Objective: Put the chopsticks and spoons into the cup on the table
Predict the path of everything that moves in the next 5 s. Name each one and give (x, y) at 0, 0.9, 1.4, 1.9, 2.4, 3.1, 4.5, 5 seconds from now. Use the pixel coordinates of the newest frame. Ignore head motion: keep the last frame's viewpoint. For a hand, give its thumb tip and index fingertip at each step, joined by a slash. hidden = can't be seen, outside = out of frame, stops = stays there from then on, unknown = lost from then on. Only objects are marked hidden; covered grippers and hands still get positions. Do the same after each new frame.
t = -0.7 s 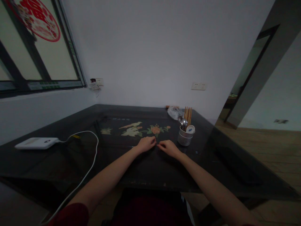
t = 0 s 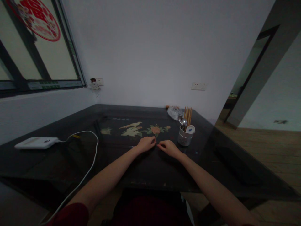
right hand: (158, 146)/(160, 150) (158, 145)/(160, 150) (158, 146)/(161, 150) (158, 146)/(160, 150) (158, 146)/(160, 150) (158, 146)/(160, 150) (210, 122)/(205, 124) (190, 128)/(189, 130)

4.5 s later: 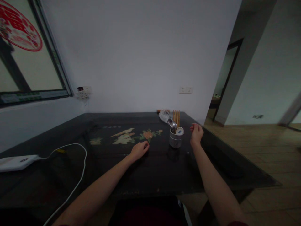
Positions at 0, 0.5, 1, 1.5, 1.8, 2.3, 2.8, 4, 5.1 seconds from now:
translucent plastic cup: (176, 139) (175, 139) (174, 139) (162, 141) (157, 142) (153, 145) (152, 144) stops
left hand: (148, 147)/(148, 148) (148, 147)/(148, 148) (148, 147)/(148, 148) (150, 146)/(151, 146) (152, 146)/(151, 136) (155, 149)/(151, 137) (154, 148)/(150, 135) (148, 139)/(148, 135) (149, 133)/(151, 131)
right hand: (195, 123)/(192, 125) (180, 130)/(179, 133) (178, 131)/(178, 133) (168, 134)/(167, 135) (162, 138)/(160, 137) (159, 143)/(156, 139) (158, 145)/(154, 140) (153, 151)/(153, 139) (151, 153)/(152, 138)

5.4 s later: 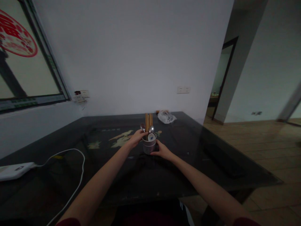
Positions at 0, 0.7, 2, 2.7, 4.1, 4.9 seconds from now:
small bunch of wooden chopsticks with a metal spoon: (146, 124) (146, 124) (144, 126) (144, 126) (117, 139) (116, 145)
left hand: (149, 133)/(150, 133) (149, 132)/(149, 132) (148, 138)/(147, 135) (148, 136)/(147, 133) (119, 137)/(120, 137) (122, 142)/(122, 144)

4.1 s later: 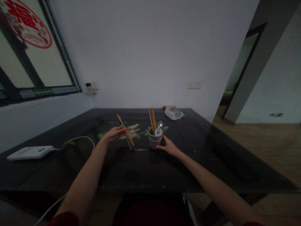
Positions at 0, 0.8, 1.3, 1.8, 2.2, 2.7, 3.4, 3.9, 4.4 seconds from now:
small bunch of wooden chopsticks with a metal spoon: (126, 131) (124, 137) (130, 138) (129, 139) (126, 141) stops
left hand: (127, 129)/(127, 130) (130, 135)/(129, 136) (128, 135)/(128, 137) (129, 137)/(129, 132) (129, 135)/(128, 132) (144, 130)/(145, 127) (158, 146)/(154, 132) stops
right hand: (156, 147)/(158, 136) (156, 147)/(158, 138) (156, 147)/(158, 137) (157, 147)/(157, 137) (156, 147)/(158, 137) (158, 145)/(158, 135) (156, 132)/(155, 132) (152, 132)/(148, 129) (150, 127)/(149, 128)

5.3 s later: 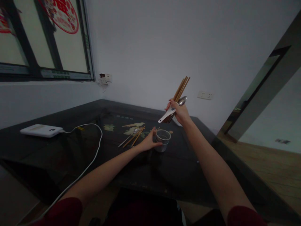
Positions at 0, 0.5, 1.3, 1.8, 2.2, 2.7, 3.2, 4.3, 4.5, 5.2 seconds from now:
large bunch of wooden chopsticks with a metal spoon: (177, 98) (139, 106) (136, 113) (133, 114) (133, 115) (130, 115) (130, 122) (128, 128) (128, 129) (127, 131)
white ceramic soup spoon: (168, 114) (137, 117) (132, 118) (129, 117) (130, 118) (127, 117) (128, 125) (127, 132) (128, 132) (128, 135)
left hand: (162, 144)/(157, 127) (143, 124)/(142, 121) (134, 121)/(133, 126) (131, 119)/(133, 122) (130, 121)/(131, 122) (131, 121)/(127, 125) (129, 129)/(128, 129) (123, 133)/(123, 133) (124, 134)/(124, 134) (127, 133)/(126, 131)
right hand: (170, 100)/(170, 101) (133, 107)/(134, 109) (133, 114)/(133, 116) (136, 117)/(138, 116) (137, 116)/(139, 117) (136, 118)/(135, 118) (130, 139)/(128, 140) (142, 156)/(139, 157) stops

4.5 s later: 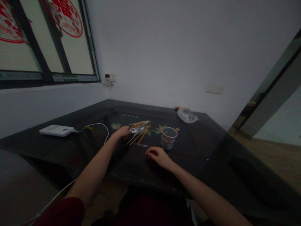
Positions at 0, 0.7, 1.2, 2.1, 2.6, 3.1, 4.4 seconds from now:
left hand: (130, 132)/(130, 132) (133, 131)/(132, 129) (133, 130)/(132, 128) (132, 130)/(131, 131) (131, 126)/(129, 128) (133, 130)/(132, 125) (135, 130)/(135, 128)

